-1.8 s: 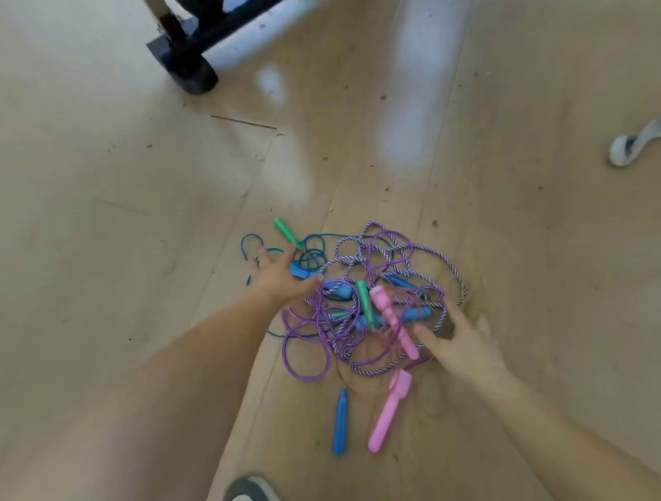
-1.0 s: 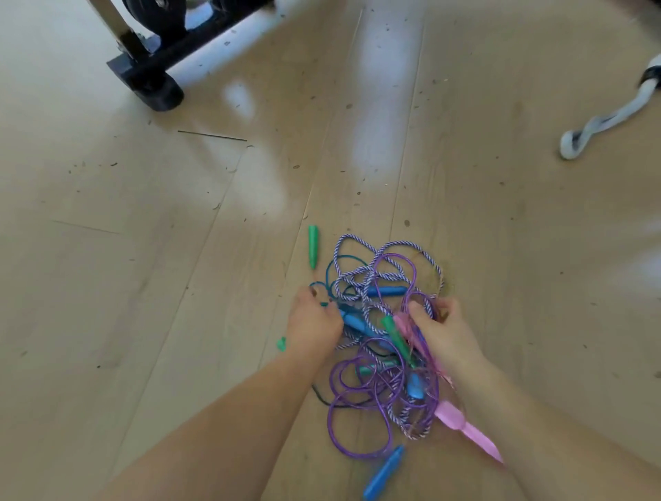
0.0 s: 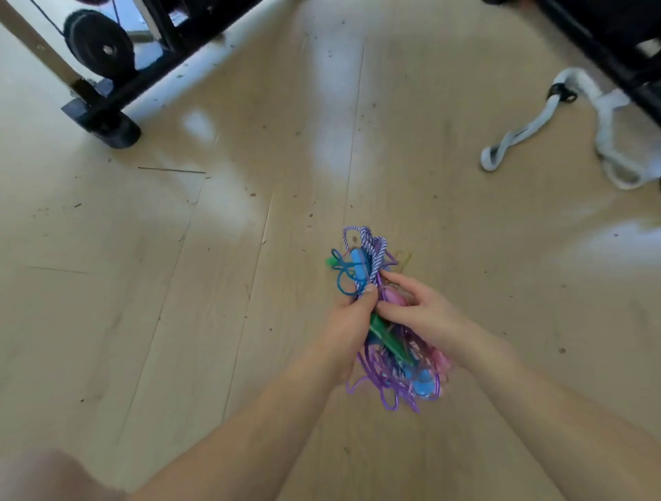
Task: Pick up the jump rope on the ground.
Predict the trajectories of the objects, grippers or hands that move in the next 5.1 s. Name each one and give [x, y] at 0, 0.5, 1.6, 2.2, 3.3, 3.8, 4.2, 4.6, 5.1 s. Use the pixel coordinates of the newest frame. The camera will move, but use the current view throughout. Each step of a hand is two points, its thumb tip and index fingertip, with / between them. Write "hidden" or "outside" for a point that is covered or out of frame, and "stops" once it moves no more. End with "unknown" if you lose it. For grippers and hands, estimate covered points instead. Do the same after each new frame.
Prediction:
blue and white striped jump rope with blue handles: [374, 279] hidden hidden hidden outside outside outside outside outside
tangled bunch of colorful jump ropes: [384, 325] hidden hidden hidden outside outside outside outside outside

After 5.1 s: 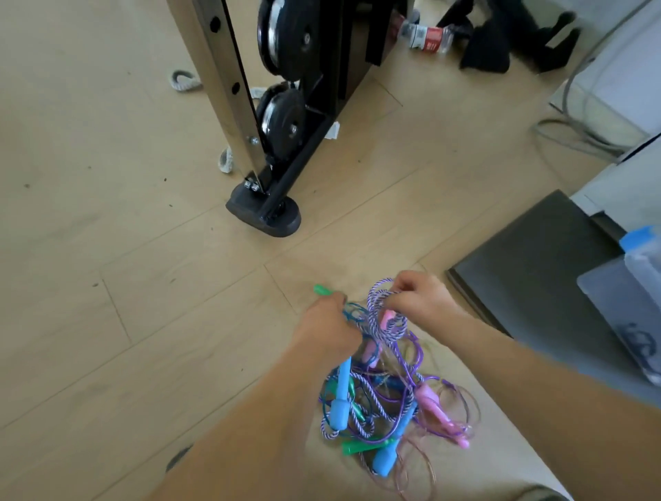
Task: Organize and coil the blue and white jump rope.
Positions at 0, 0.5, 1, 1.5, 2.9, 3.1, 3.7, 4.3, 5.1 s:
blue and white striped jump rope with blue handles: [380, 336] [565, 365] [520, 398] [474, 302] [515, 292] [481, 255] [492, 244] [506, 202] [575, 265]
left hand: [347, 323]/[349, 304] [584, 174]/[539, 205] [464, 259]/[439, 321] outside [496, 159]/[489, 208] [422, 106]/[419, 167] [370, 44]/[413, 87] [312, 2]/[318, 124] [635, 171]/[568, 228]
right hand: [390, 308]/[396, 304] [618, 8]/outside outside [578, 179]/[573, 226] [516, 316]/[466, 277] [533, 271]/[498, 286] [474, 290]/[432, 240] [563, 229]/[507, 287] [578, 187]/[542, 220]

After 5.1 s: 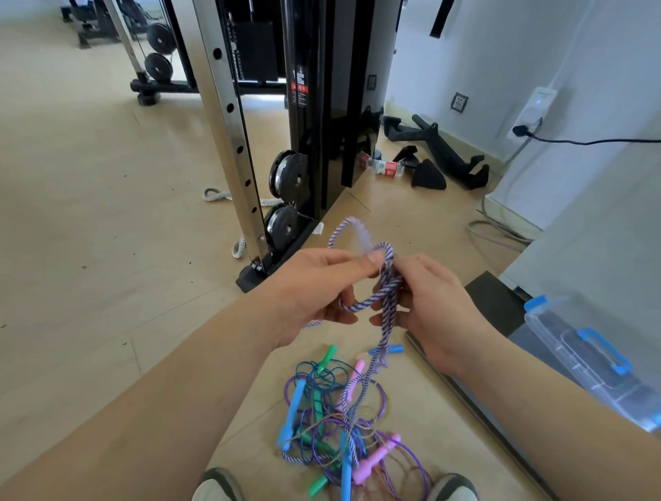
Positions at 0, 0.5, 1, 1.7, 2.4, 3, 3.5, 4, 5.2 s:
blue and white striped jump rope with blue handles: [385, 289] [368, 291] [324, 299] [362, 281] [405, 259] [385, 285] [368, 289] [360, 281] [383, 293]
left hand: [381, 255]/[380, 275] [364, 248]/[376, 280] [250, 223]/[272, 234] [354, 281]/[358, 278] [372, 277]/[372, 298] [374, 279]/[372, 265] [331, 229]/[342, 254] [314, 218]/[329, 225] [393, 331]/[378, 305]
right hand: [387, 261]/[378, 274] [375, 266]/[367, 286] [459, 259]/[441, 265] [369, 269]/[355, 278] [395, 258]/[405, 269] [376, 292]/[378, 295] [386, 312]/[367, 308] [353, 320]/[346, 336] [438, 225]/[413, 231]

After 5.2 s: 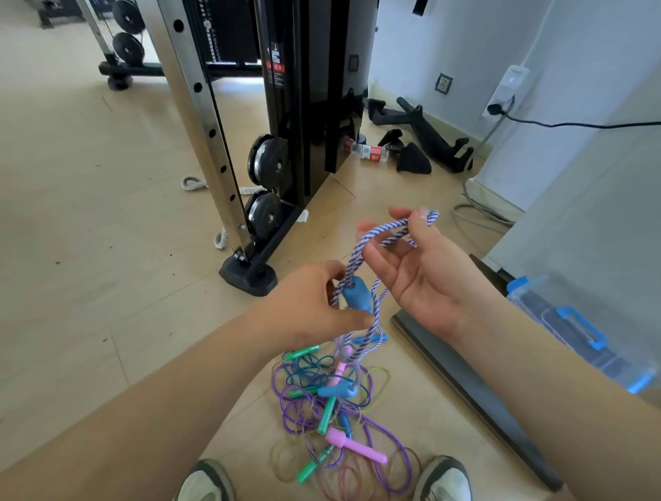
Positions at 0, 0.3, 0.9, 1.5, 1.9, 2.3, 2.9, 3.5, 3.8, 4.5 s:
blue and white striped jump rope with blue handles: [362, 279] [344, 282] [327, 252] [379, 246] [406, 284] [390, 276] [347, 311] [348, 308] [350, 315] [385, 302]
left hand: [372, 317]/[357, 292] [340, 237]/[338, 261] [305, 193]/[315, 217] [333, 243]/[349, 207] [367, 289]/[374, 302] [349, 263]/[340, 317] [320, 226]/[332, 252] [346, 311]/[348, 302] [335, 254]/[334, 273] [404, 319]/[376, 326]
right hand: [415, 208]/[390, 214] [400, 206]/[365, 231] [324, 291]/[334, 262] [369, 249]/[364, 228] [403, 239]/[405, 225] [408, 232]/[410, 220] [358, 286]/[364, 280] [369, 263]/[360, 248] [363, 271]/[347, 293] [375, 250]/[366, 264]

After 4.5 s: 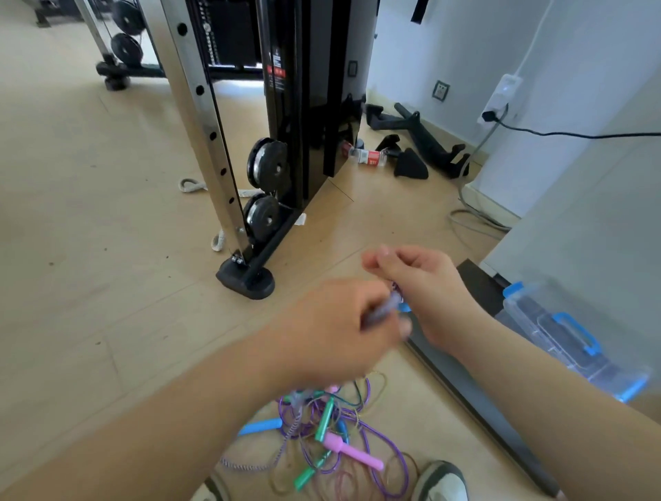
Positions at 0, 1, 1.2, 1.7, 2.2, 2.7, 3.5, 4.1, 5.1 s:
blue and white striped jump rope with blue handles: [387, 307] [361, 296] [361, 301] [376, 280] [371, 294] [377, 286] [378, 289] [362, 285] [380, 278]
left hand: [407, 324]/[379, 331] [341, 243]/[335, 257] [331, 263]/[342, 286] [364, 265]/[360, 285] [332, 256]/[343, 268] [366, 275]/[362, 292] [375, 323]/[354, 333] [345, 288]/[346, 314] [373, 330]/[347, 352]
right hand: [377, 255]/[368, 269] [350, 249]/[341, 282] [369, 235]/[357, 261] [373, 251]/[365, 273] [361, 251]/[341, 266] [372, 256]/[356, 277] [375, 253]/[361, 275] [372, 243]/[344, 252] [390, 243]/[365, 252]

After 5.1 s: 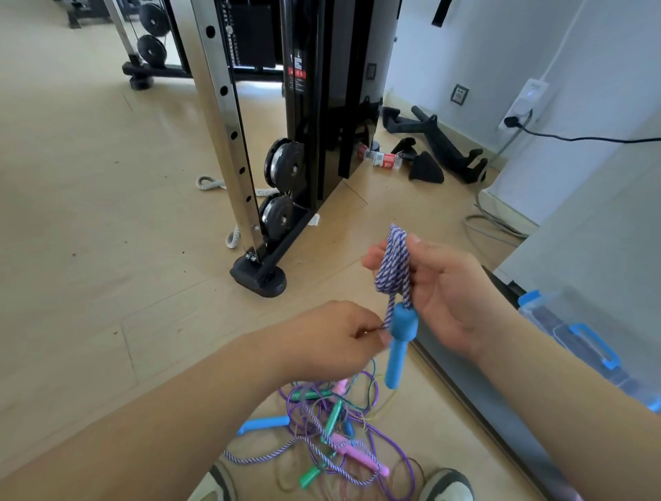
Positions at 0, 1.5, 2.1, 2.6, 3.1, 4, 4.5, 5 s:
blue and white striped jump rope with blue handles: [396, 279] [372, 298] [394, 277] [373, 278] [400, 283] [364, 295] [389, 279] [372, 287]
left hand: [386, 331]/[360, 351] [356, 252]/[342, 261] [379, 334]/[353, 348] [345, 246]/[338, 260] [354, 343]/[352, 352] [328, 256]/[339, 265] [387, 299]/[378, 315] [333, 263]/[334, 288]
right hand: [406, 244]/[380, 253] [373, 269]/[348, 286] [404, 237]/[375, 256] [345, 303]/[359, 292] [390, 252]/[385, 262] [372, 264]/[345, 276] [377, 264]/[388, 294] [379, 256]/[352, 269]

